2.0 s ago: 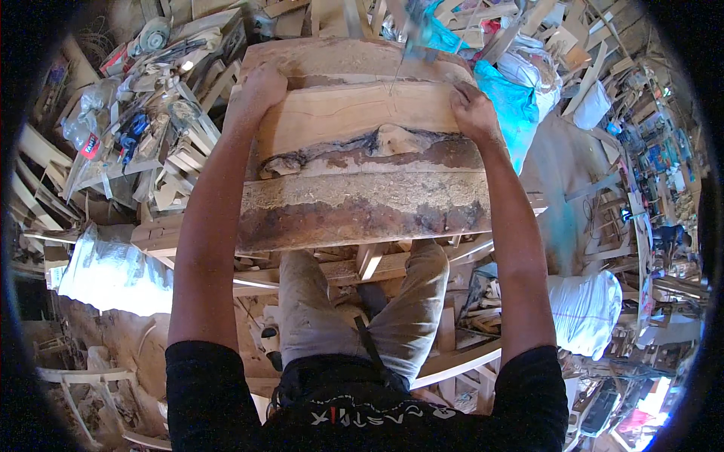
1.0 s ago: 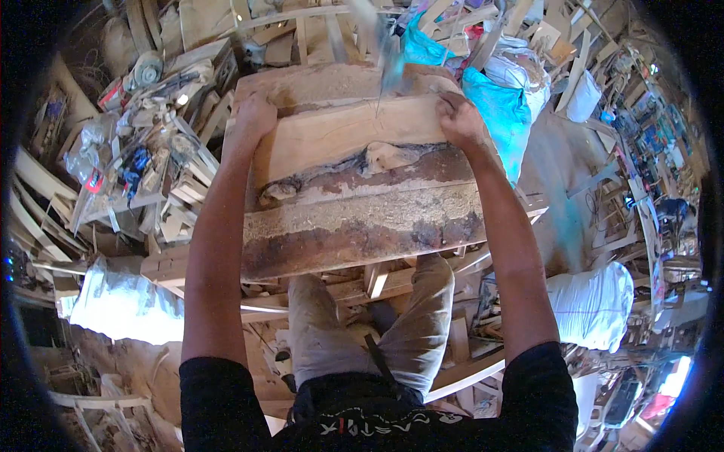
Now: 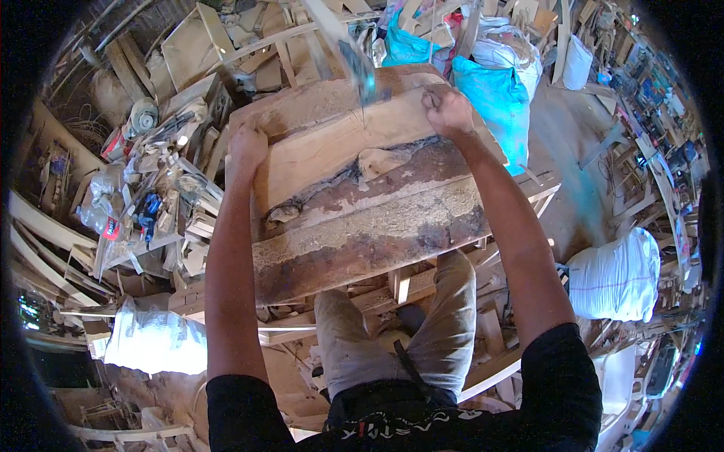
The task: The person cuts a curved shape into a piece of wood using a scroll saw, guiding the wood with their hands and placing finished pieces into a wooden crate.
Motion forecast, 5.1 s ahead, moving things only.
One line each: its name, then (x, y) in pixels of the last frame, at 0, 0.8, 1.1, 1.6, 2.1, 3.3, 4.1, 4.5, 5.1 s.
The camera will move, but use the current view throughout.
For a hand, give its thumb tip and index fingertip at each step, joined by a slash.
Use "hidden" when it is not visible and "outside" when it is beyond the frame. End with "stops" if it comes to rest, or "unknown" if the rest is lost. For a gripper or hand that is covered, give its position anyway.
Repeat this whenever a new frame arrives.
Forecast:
bark-edged wooden board with traced curves: (312, 160) (313, 158) (312, 156) (312, 158) (312, 157) (314, 151) (300, 150) stops
bark-edged wooden board section: (398, 125) (399, 123) (402, 123) (402, 121) (400, 119) (402, 119) (412, 109) (413, 112) (408, 110)
left hand: (257, 129)/(251, 116) (258, 126)/(252, 114) (258, 122)/(254, 110) (256, 124)/(253, 111) (254, 124)/(253, 107) (255, 120)/(254, 105) (340, 128)/(316, 110) (335, 126)/(311, 112) (332, 122)/(310, 108)
right hand: (426, 95)/(429, 87) (427, 93)/(429, 88) (427, 91)/(430, 87) (426, 94)/(428, 88) (428, 92)/(431, 86) (423, 90)/(424, 78) (407, 101)/(407, 79) (388, 109)/(397, 86) (383, 108)/(392, 84)

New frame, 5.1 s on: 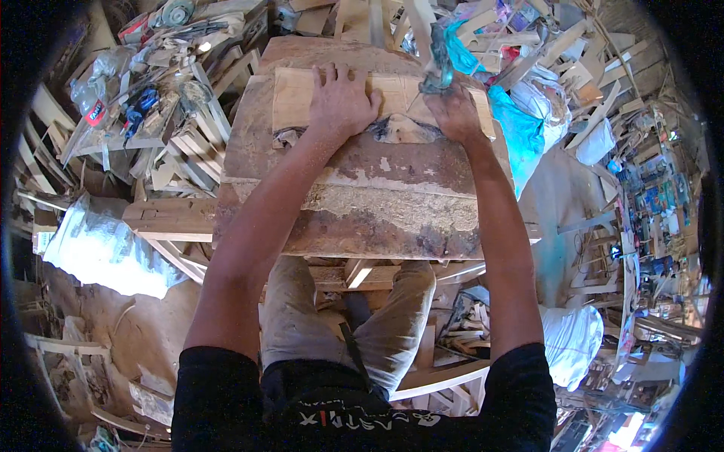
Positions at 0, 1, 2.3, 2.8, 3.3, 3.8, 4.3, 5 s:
bark-edged wooden board with traced curves: (328, 104) (334, 98) (335, 93) (329, 92) (331, 89) (331, 84) (331, 87) (333, 80)
bark-edged wooden board section: (449, 113) (452, 110) (450, 106) (445, 101) stops
left hand: (376, 90)/(359, 67) (376, 85)/(360, 68) (386, 87)/(376, 69) (378, 86)/(370, 66) (388, 81)/(380, 64) (388, 78)/(378, 65) (380, 82)/(374, 66) (375, 89)/(370, 63)
right hand: (425, 100)/(442, 83) (434, 100)/(440, 82) (426, 94)/(440, 76) (422, 92)/(435, 70) (431, 88)/(438, 79) (434, 88)/(443, 78) (428, 89)/(438, 71) (425, 87)/(436, 68)

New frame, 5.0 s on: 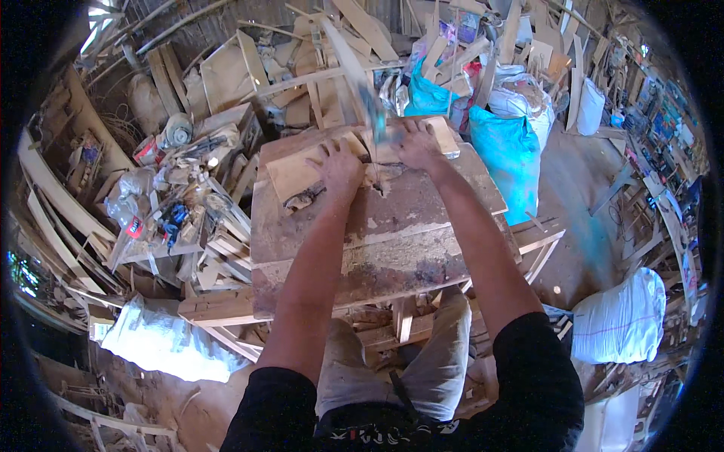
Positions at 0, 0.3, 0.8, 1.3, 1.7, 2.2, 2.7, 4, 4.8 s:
bark-edged wooden board with traced curves: (315, 167) (307, 162) (300, 164) (317, 167) (317, 167) (317, 167) (317, 167) hidden hidden
bark-edged wooden board section: (413, 144) (437, 150) (456, 206) (472, 210) (472, 210) (472, 210) (474, 210) (466, 423) (471, 427)
left hand: (352, 161)/(341, 140) (339, 152)/(331, 134) (347, 184)/(344, 168) (410, 344)/(419, 312) (280, 262)/(268, 240) (286, 258)/(269, 239) (288, 257)/(270, 239) (253, 249)/(229, 237) (249, 176)/(231, 159)
right hand: (393, 142)/(397, 120) (418, 145)/(424, 124) (447, 202)/(457, 173) (456, 349)/(444, 343) (511, 294)/(507, 294) (533, 247)/(534, 252) (493, 196)/(509, 203) (433, 429)/(440, 433) (454, 424)/(463, 438)

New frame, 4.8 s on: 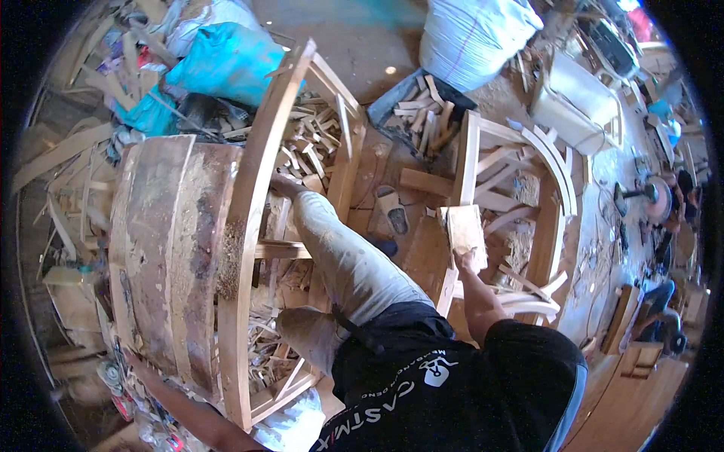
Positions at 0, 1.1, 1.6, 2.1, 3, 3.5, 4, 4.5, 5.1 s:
bark-edged wooden board with traced curves: hidden (184, 315) (183, 280) (189, 258) (195, 292) (189, 283) (185, 271) stops
left hand: (133, 342)/(121, 349) (190, 338)/(163, 330) (186, 364)/(171, 368) (187, 363)/(170, 370) (142, 265)/(131, 258) (135, 263)/(125, 259) (135, 255)/(126, 252) (139, 253)/(133, 251) (137, 251)/(127, 249)
right hand: (450, 250)/(473, 247) (273, 256)/(270, 252) (228, 273)/(212, 253) (250, 246)/(210, 259) (210, 311)/(187, 287) (188, 291)/(166, 269) (178, 278)/(158, 262) (177, 278)/(158, 261) (174, 286)/(160, 264)

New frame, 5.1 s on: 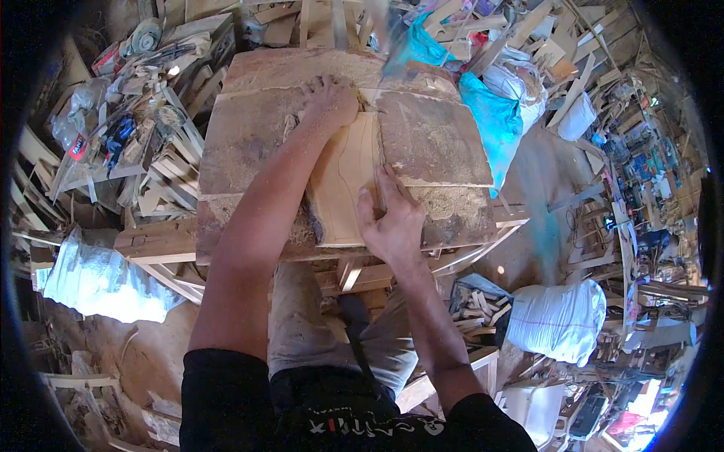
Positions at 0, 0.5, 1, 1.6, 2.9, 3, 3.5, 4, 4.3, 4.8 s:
bark-edged wooden board with traced curves: (345, 179) (342, 178) (341, 177) (342, 176) (356, 174) (360, 175) (372, 177) stops
right hand: (367, 193)/(385, 168) (362, 191)/(382, 169) (358, 187)/(380, 167) (365, 184)/(382, 165) (388, 185)/(396, 165) (394, 185)/(401, 166) (409, 179)/(410, 166) (415, 173)/(412, 165) (410, 174)/(411, 167) (413, 169)/(411, 162)

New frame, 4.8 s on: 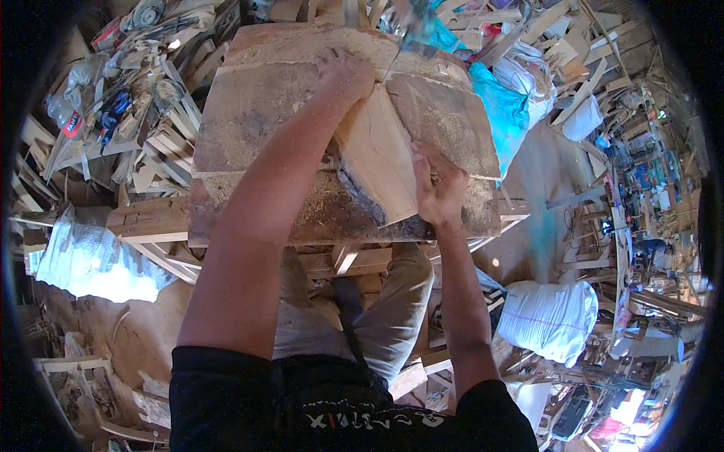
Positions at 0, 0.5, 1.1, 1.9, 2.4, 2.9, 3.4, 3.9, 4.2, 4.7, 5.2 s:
bark-edged wooden board with traced curves: (377, 155) (376, 151) (376, 147) (373, 144) (372, 140) (372, 138) (369, 136) (369, 133) (368, 131) (367, 130) (355, 125)
left hand: (361, 77)/(353, 60) (357, 76)/(347, 56) (360, 70)/(350, 54) (354, 69)/(347, 51) (356, 66)/(349, 48) (358, 66)/(351, 48) (357, 63)/(350, 47) (357, 61)/(350, 47) (358, 60)/(351, 45) (356, 56)/(349, 42) (341, 57)/(338, 40)
right hand: (420, 154)/(419, 147) (421, 150)/(418, 144) (421, 147)/(417, 139) (417, 142)/(415, 137) (416, 140)/(413, 135) (416, 137)/(414, 132) (413, 134)/(412, 130) (413, 131)/(410, 126) (412, 131)/(410, 126) (412, 127)/(409, 123) (404, 123)/(398, 118)

